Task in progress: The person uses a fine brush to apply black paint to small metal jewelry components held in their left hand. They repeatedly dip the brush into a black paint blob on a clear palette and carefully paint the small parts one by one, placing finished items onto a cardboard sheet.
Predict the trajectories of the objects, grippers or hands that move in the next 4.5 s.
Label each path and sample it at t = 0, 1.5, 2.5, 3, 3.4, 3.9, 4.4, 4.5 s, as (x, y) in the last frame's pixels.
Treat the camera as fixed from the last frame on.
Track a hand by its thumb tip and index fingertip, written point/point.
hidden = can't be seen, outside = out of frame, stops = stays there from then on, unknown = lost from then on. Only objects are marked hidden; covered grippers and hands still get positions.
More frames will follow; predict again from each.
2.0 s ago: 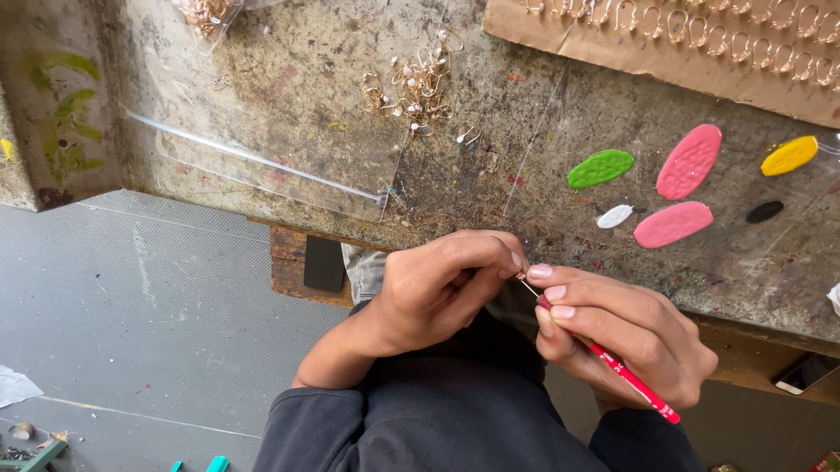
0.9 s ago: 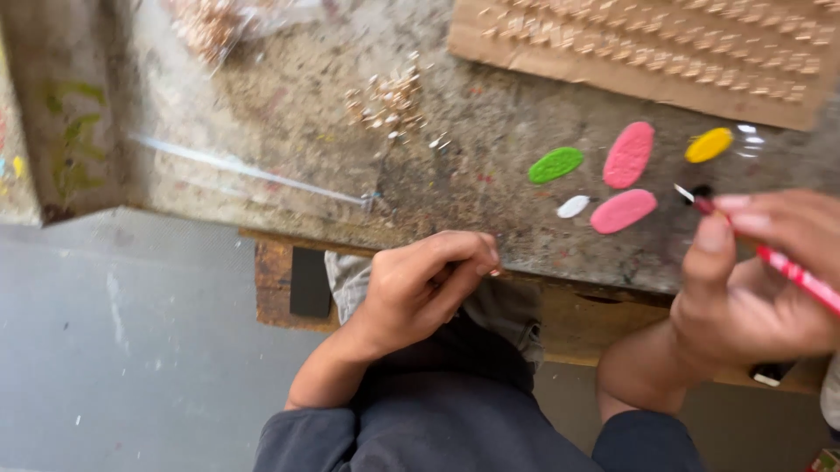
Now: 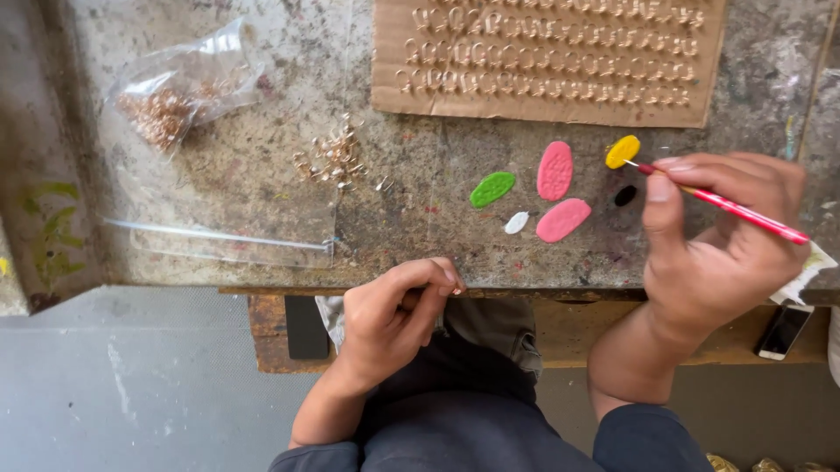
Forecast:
fine red paintbrush: (719, 202) (538, 313) (536, 314) (550, 324) (590, 365) (627, 352) (632, 348) (633, 346)
small gold earring hook: (457, 291) (453, 293) (451, 294) (452, 294) (456, 295) (457, 296) (468, 327) (464, 341)
left hand: (438, 283)/(444, 284) (435, 290)/(442, 281) (434, 289)/(443, 283) (434, 290)/(443, 284) (440, 291)/(447, 285) (443, 292)/(449, 288) (454, 321)/(460, 318) (444, 335)/(449, 320)
right hand: (660, 166)/(676, 175) (476, 288)/(486, 299) (478, 290)/(489, 301) (493, 301)/(510, 303) (530, 338)/(549, 335) (579, 322)/(602, 320) stops

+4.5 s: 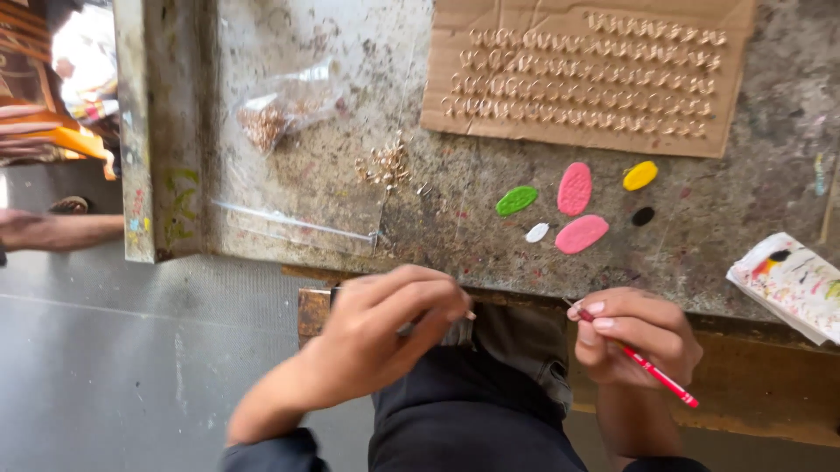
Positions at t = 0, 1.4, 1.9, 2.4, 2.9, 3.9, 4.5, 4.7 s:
fine red paintbrush: (635, 357) (640, 349) (636, 347) (631, 345) (628, 341) (634, 347) (635, 349) (654, 357)
small gold earring hook: (470, 316) (595, 19) (587, 22) stops
left hand: (453, 307)/(460, 299) outside/(568, 10) outside (351, 169)/(403, 148) (371, 192)/(410, 174) (424, 210)/(428, 195) (418, 210)/(430, 201) (426, 214)/(431, 208)
right hand: (590, 327)/(607, 326) (596, 316)/(609, 316) (593, 315)/(607, 313) (587, 310)/(604, 313) (585, 304)/(607, 306) (591, 311)/(605, 312) (593, 314)/(604, 315) (609, 322)/(624, 325)

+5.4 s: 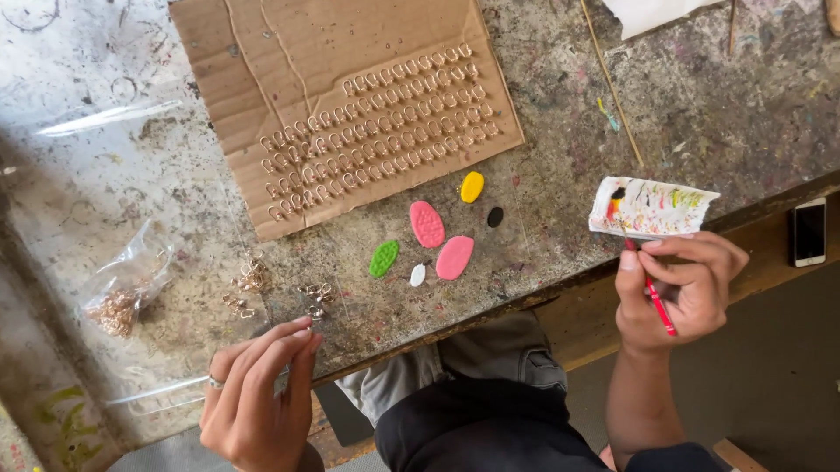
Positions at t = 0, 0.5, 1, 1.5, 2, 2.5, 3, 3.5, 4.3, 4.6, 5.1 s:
fine red paintbrush: (650, 286) (659, 286) (666, 295) (627, 294) (508, 280) (481, 252) (481, 253) (462, 361) (437, 366) (437, 369) (471, 367)
small gold earring hook: (315, 319) (296, 328) (293, 335) (345, 352) (393, 367) (395, 364) (382, 356) (373, 355) stops
left hand: (317, 326)/(306, 338) (309, 331)/(285, 330) (302, 343)/(285, 347) (347, 385)/(347, 369) (386, 378)/(385, 378) (392, 369)/(387, 365) (376, 361)/(373, 359) (368, 356)/(365, 357) (368, 361)/(364, 362) (369, 360)/(366, 363) (364, 356)/(361, 359)
right hand: (631, 247)/(641, 267) (650, 254)/(653, 260) (659, 278)/(668, 266) (606, 273)/(630, 270) (471, 264)/(489, 263) (448, 236)/(459, 236) (447, 235)/(458, 235) (415, 366)/(425, 372) (393, 360)/(402, 359) (393, 363)/(403, 364) (425, 359)/(434, 346)

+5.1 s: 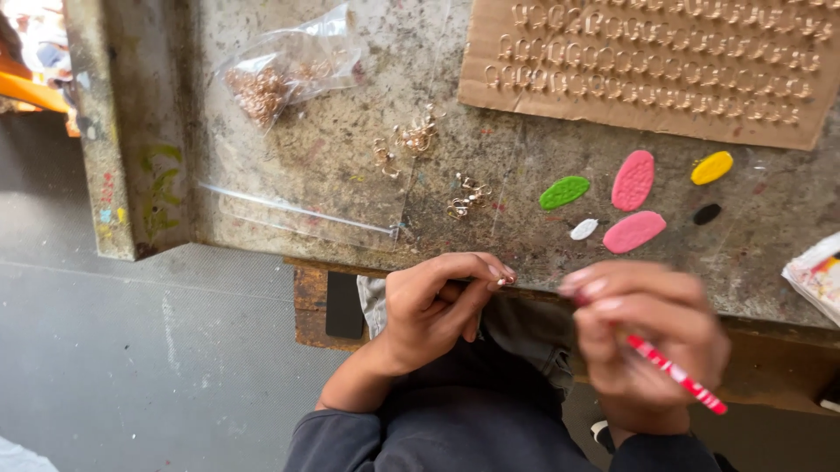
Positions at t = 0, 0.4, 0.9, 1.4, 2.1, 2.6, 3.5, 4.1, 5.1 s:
fine red paintbrush: (648, 351) (712, 248) (711, 247) (741, 272) (591, 326) stops
right hand: (585, 315)/(601, 307) (663, 196)/(683, 213) (662, 196)/(682, 213) (685, 220)/(714, 231) (530, 293)/(541, 298) (527, 292)/(539, 298) (528, 290)/(540, 296) (527, 298)/(538, 303) (528, 300)/(540, 301)

